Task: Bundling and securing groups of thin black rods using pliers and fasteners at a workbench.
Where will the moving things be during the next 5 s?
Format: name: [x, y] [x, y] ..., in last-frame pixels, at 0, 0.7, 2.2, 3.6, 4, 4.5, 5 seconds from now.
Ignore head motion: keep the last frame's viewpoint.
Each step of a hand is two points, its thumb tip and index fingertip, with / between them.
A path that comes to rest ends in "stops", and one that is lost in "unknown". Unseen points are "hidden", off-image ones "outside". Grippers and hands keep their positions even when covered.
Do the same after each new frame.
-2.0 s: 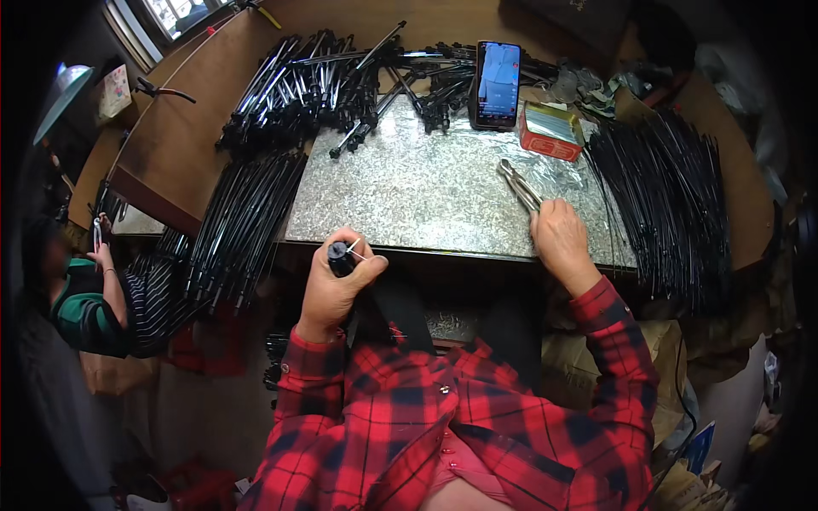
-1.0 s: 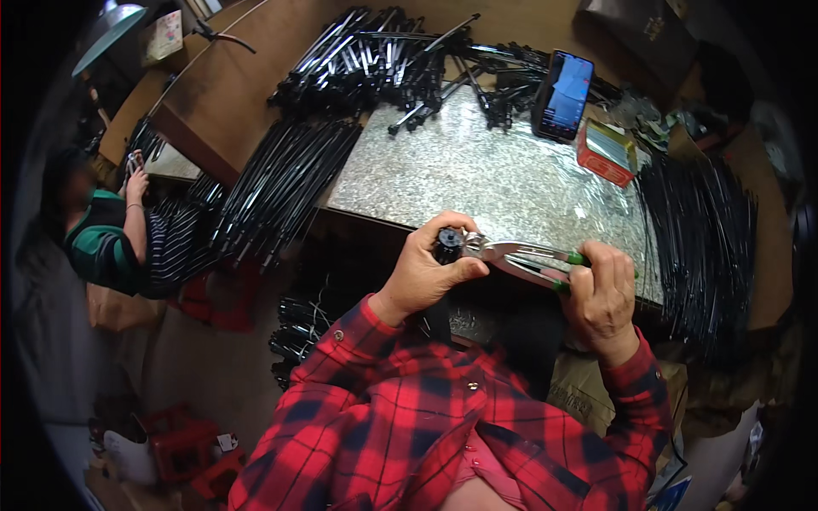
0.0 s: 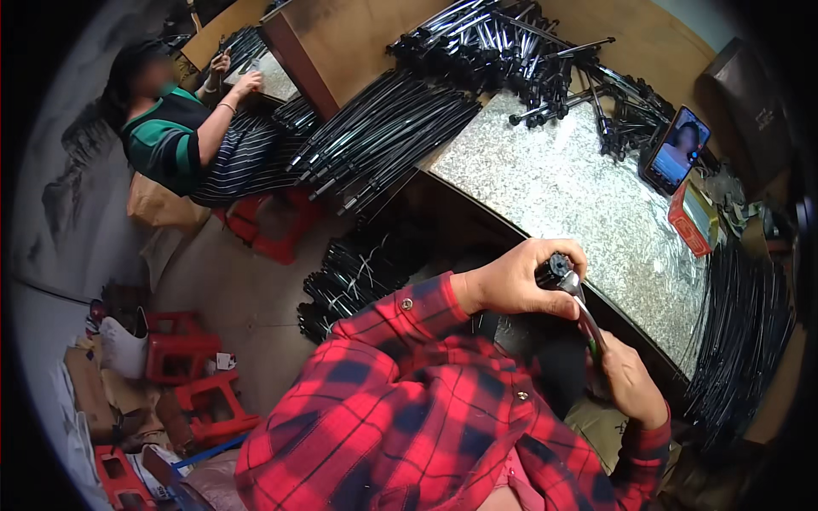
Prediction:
green-handled pliers: [589, 332] [585, 315] [673, 283] stops
folded black umbrella frame: [552, 272] [528, 261] [596, 258] [504, 245] [507, 247] stops
left hand: [574, 321]/[579, 283] [556, 307]/[561, 269] [375, 231]/[475, 220] [504, 236]/[509, 201] [496, 229]/[504, 209] [510, 243]/[512, 219] [506, 241]/[516, 215]
right hand: [603, 347]/[580, 332] [598, 350]/[629, 301] [601, 248]/[576, 234] [497, 271]/[504, 263] [502, 265]/[511, 263] [509, 266]/[516, 261] [509, 272]/[517, 264]

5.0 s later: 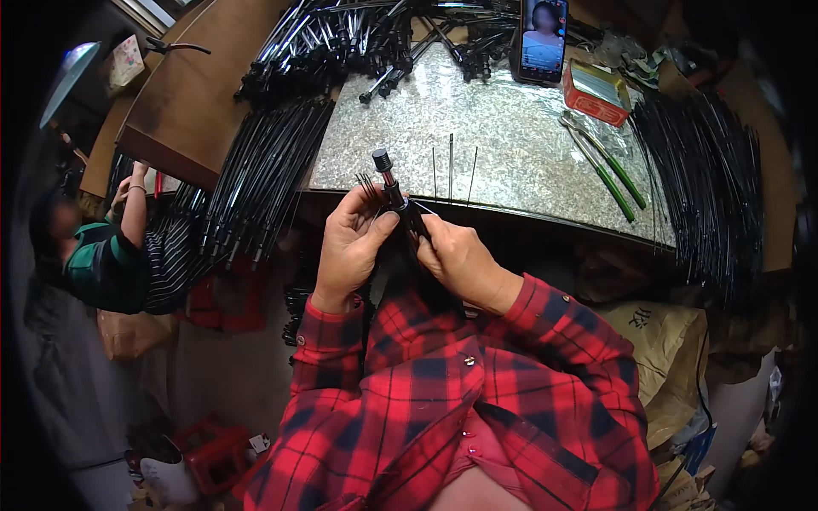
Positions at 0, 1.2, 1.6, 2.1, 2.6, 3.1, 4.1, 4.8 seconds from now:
left hand: [395, 215]/[393, 186] [394, 221]/[388, 201] [397, 226]/[389, 206] [399, 225]/[388, 210] [404, 224]/[401, 209] [398, 222]/[379, 182] [390, 227]/[402, 196] [403, 235]/[406, 203]
right hand: [422, 241]/[425, 229] [422, 250]/[415, 218] [423, 254]/[415, 215] [417, 252]/[413, 211] [418, 248]/[421, 201] [418, 247]/[408, 197] [401, 252]/[402, 241] [399, 249]/[400, 243]

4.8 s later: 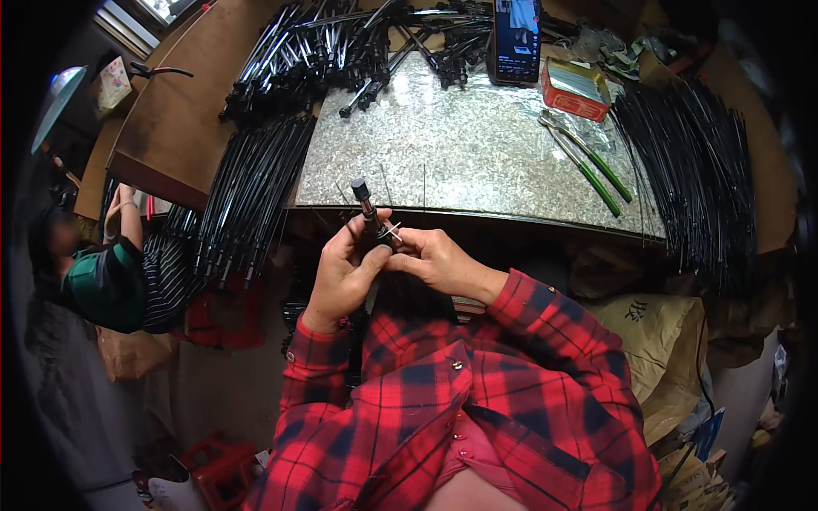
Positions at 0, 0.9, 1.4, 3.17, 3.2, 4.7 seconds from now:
green-handled pliers: [583, 157] [583, 157] [575, 150] [487, 274] [483, 282] [495, 266]
folded black umbrella frame: [381, 243] [382, 241] [385, 246] [411, 251] stops
left hand: [386, 246]/[387, 214] [405, 233]/[392, 214] [408, 237]/[407, 235] [439, 279]/[439, 243] [440, 283]/[442, 244] [448, 276]/[443, 248]
right hand: [385, 260]/[385, 254] [456, 237]/[449, 220] [584, 175]/[599, 170] [514, 302]/[514, 285] [509, 317]/[506, 298] [518, 291]/[519, 235]

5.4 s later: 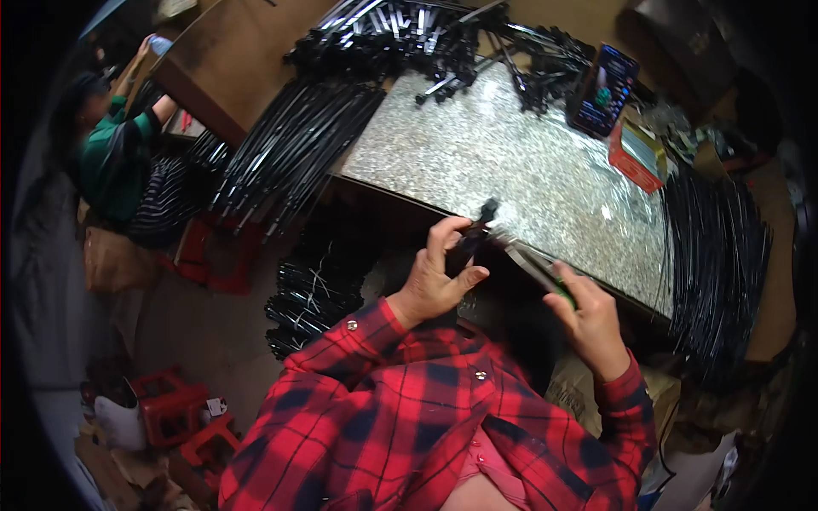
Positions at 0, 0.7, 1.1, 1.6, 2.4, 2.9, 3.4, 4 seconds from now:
green-handled pliers: [537, 266] [602, 217] [602, 218] [591, 215] [598, 230] stops
folded black umbrella frame: [463, 249] [358, 131] [300, 146] [279, 152] hidden hidden hidden hidden
bundle of thin black umbrella ribs: hidden hidden hidden hidden hidden [722, 247] [736, 248] [770, 214]
left hand: [480, 270]/[465, 228] [379, 129]/[400, 93] [322, 128]/[337, 102] [289, 122]/[294, 92] [282, 110]/[282, 84] [348, 138]/[345, 115] [384, 151]/[383, 126] [459, 173]/[452, 128]
right hand: [550, 298]/[561, 259] [611, 247]/[625, 228] [610, 250]/[625, 230] [599, 248]/[616, 227] [670, 244]/[691, 227] [723, 226]/[727, 224] [739, 227]/[739, 230] [767, 238]/[771, 238]

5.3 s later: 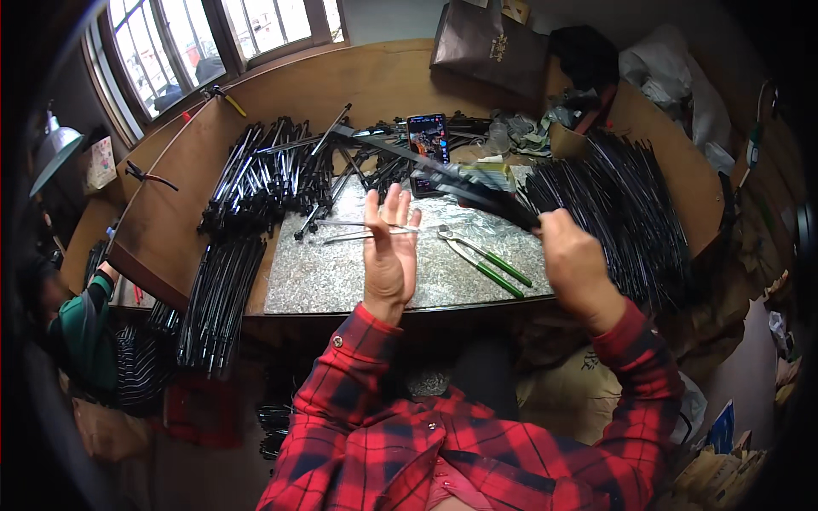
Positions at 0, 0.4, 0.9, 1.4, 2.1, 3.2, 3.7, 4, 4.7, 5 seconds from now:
bundle of thin black umbrella ribs: [486, 198] [443, 248] [421, 241] [375, 175] [367, 159] [358, 246] [368, 249] [363, 252] [353, 261] [357, 241]
left hand: [365, 224]/[374, 189] [296, 217]/[316, 203] [192, 225]/[213, 215] [295, 170]/[316, 160] [390, 134]/[375, 123] [292, 215]/[309, 205] [276, 237]/[312, 218] [272, 238]/[311, 221] [278, 237]/[321, 216] [284, 248]/[321, 237]
right hand: [545, 234]/[544, 229] [495, 264]/[491, 254] [497, 254]/[495, 252] [422, 203]/[420, 192] [378, 182]/[371, 167] [417, 284]/[430, 289] [437, 259]/[443, 261] [438, 259]/[444, 255] [407, 275]/[411, 295] [412, 264]/[417, 283]

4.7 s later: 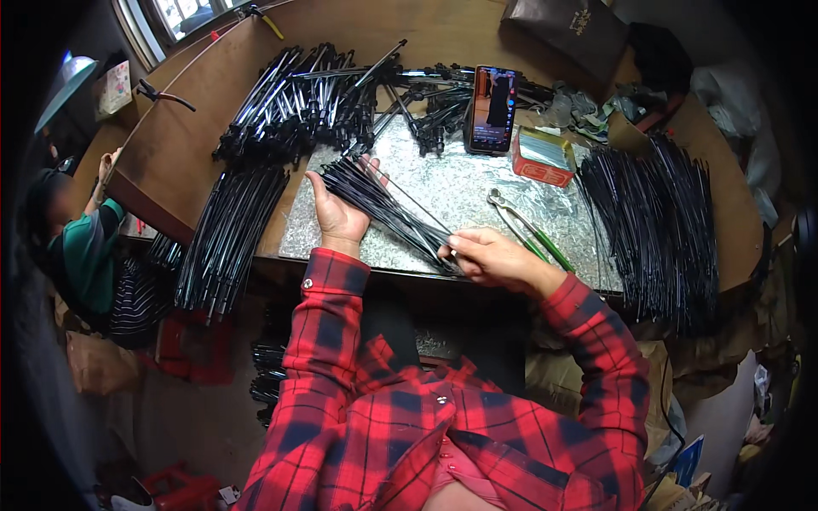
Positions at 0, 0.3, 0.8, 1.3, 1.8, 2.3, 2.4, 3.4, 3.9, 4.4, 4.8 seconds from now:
bundle of thin black umbrella ribs: [390, 212] [398, 190] [417, 183] [421, 137] [500, 64] [493, 103] [464, 117] [435, 176] [444, 224] stops
single thin black umbrella rib: hidden [381, 215] [389, 211] [414, 220] [528, 193] [546, 201] stops
single thin black umbrella rib: hidden hidden hidden hidden hidden hidden hidden hidden hidden [455, 240] [468, 220]
left hand: [304, 172]/[357, 154] [309, 185]/[352, 177] [343, 178]/[364, 168] [335, 186]/[360, 179] [481, 177]/[497, 184] [375, 119]/[381, 119] [371, 77]/[409, 96] [432, 109]/[444, 122] [449, 208]/[431, 185] [456, 246]/[420, 214] [454, 255]/[430, 216]
right hand: [451, 239]/[451, 262] [464, 231]/[464, 252] [491, 236]/[492, 249] [522, 230]/[513, 249] [615, 180]/[584, 197] [591, 236]/[568, 254] [562, 256]/[540, 273] [477, 310]/[474, 305] [476, 302]/[484, 286] [462, 284]/[461, 285] [482, 281]/[478, 286]

